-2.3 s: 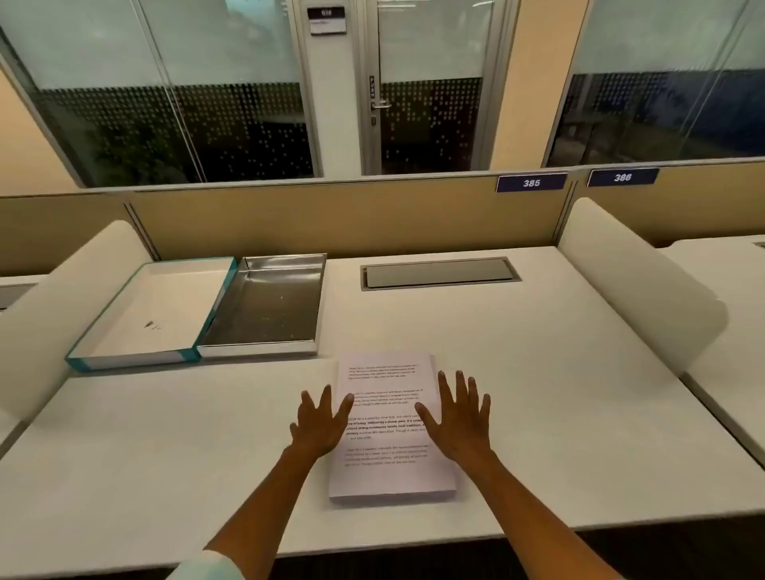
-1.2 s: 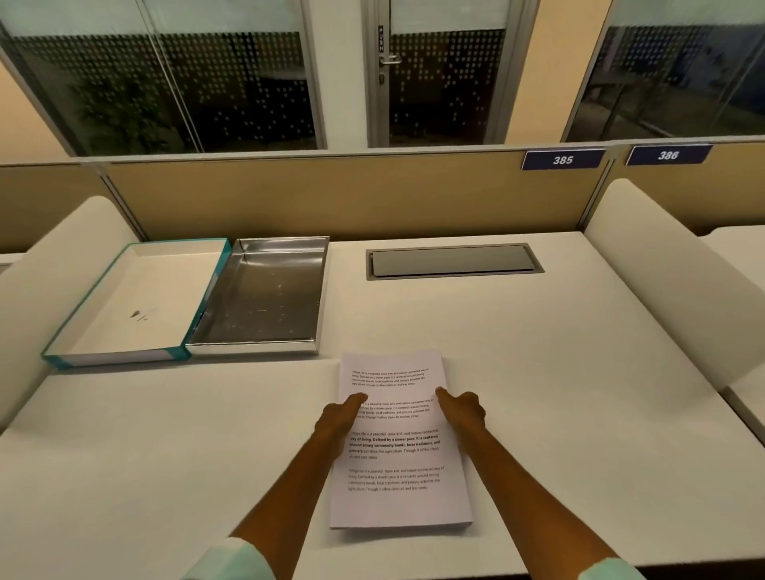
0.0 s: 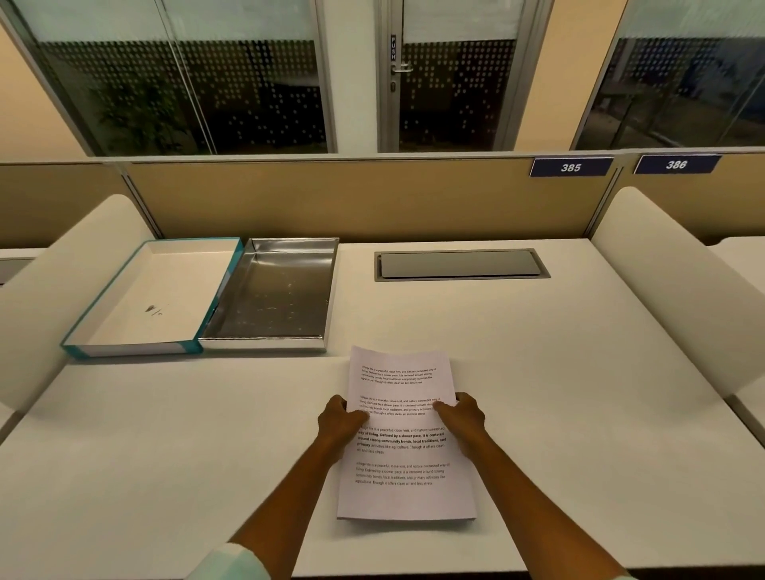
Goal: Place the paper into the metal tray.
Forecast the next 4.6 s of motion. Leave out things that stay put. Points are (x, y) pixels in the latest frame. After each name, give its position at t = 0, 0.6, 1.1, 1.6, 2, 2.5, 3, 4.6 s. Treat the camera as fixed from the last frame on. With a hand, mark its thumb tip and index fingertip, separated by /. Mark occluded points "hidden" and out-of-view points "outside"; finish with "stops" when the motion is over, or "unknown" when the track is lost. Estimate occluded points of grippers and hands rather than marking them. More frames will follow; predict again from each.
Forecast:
stack of printed paper: (404, 428) (402, 429) (392, 393) (332, 331) (281, 301) (273, 283) stops
left hand: (368, 416)/(354, 410) (359, 431)/(351, 427) (349, 390)/(343, 387) (287, 326)/(281, 327) (241, 292)/(230, 294) (240, 273)/(231, 274) (249, 277)/(245, 277) (238, 319)/(236, 298)
right hand: (436, 402)/(445, 401) (441, 423)/(451, 420) (432, 378)/(438, 375) (371, 315)/(382, 314) (316, 288)/(329, 287) (301, 271)/(315, 273) (305, 276)/(314, 276) (299, 288)/(322, 304)

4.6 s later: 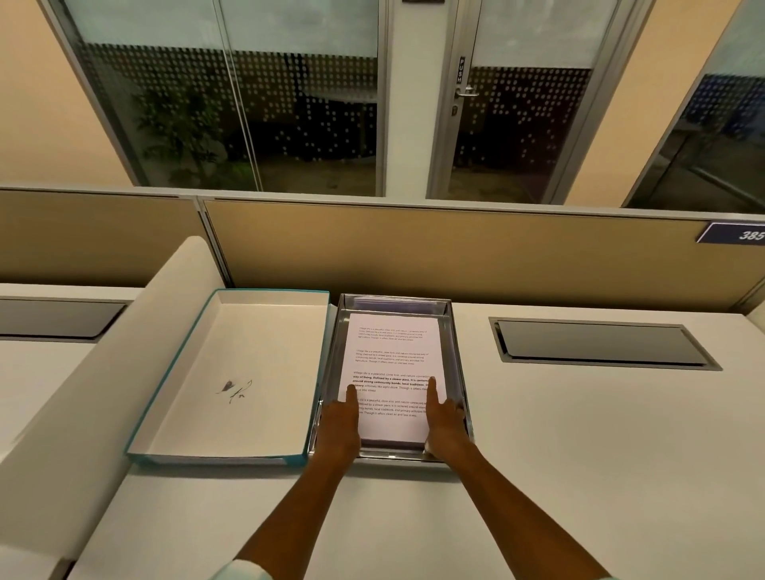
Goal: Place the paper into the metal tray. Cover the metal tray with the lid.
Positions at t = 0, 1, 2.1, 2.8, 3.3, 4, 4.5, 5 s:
stack of printed paper: (393, 375) (392, 376) (378, 407) (378, 407) (378, 407) (378, 407) hidden hidden
teal and white box lid: (241, 373) (241, 373) (241, 373) (245, 375) (242, 345) (356, 327) (389, 360) (395, 365)
left hand: (354, 420)/(347, 387) (351, 393)/(357, 408) (237, 405)/(238, 411) (186, 452)/(194, 463) (237, 426)/(210, 410) (353, 425)/(331, 388) (372, 470)/(385, 421) (319, 419)/(305, 409)
right hand: (431, 381)/(448, 395) (442, 388)/(431, 410) (337, 435)/(359, 379) (287, 454)/(279, 456) (251, 440)/(262, 410) (405, 309)/(400, 318) (461, 390)/(464, 400) (472, 399)/(472, 420)

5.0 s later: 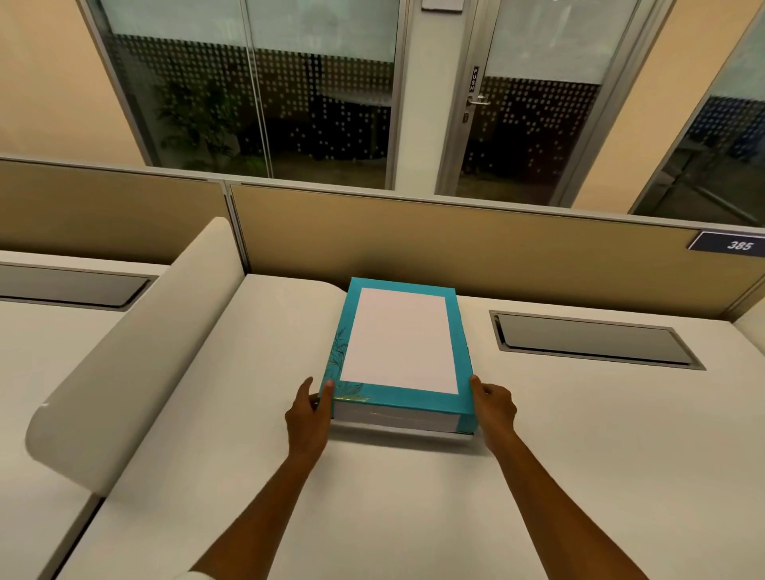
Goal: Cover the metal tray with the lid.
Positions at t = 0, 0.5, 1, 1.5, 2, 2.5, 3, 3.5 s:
left hand: (332, 383)/(318, 377) (328, 389)/(328, 391) (348, 384)/(330, 361) (374, 392)/(355, 359) (376, 391)/(357, 360) (388, 357)/(369, 328) (386, 329)/(370, 302) (388, 328)/(370, 303)
right hand: (471, 377)/(470, 396) (471, 381)/(468, 401) (444, 379)/(466, 365) (413, 392)/(433, 364) (411, 390)/(430, 365) (412, 358)/(433, 332) (413, 324)/(433, 304) (409, 325)/(432, 306)

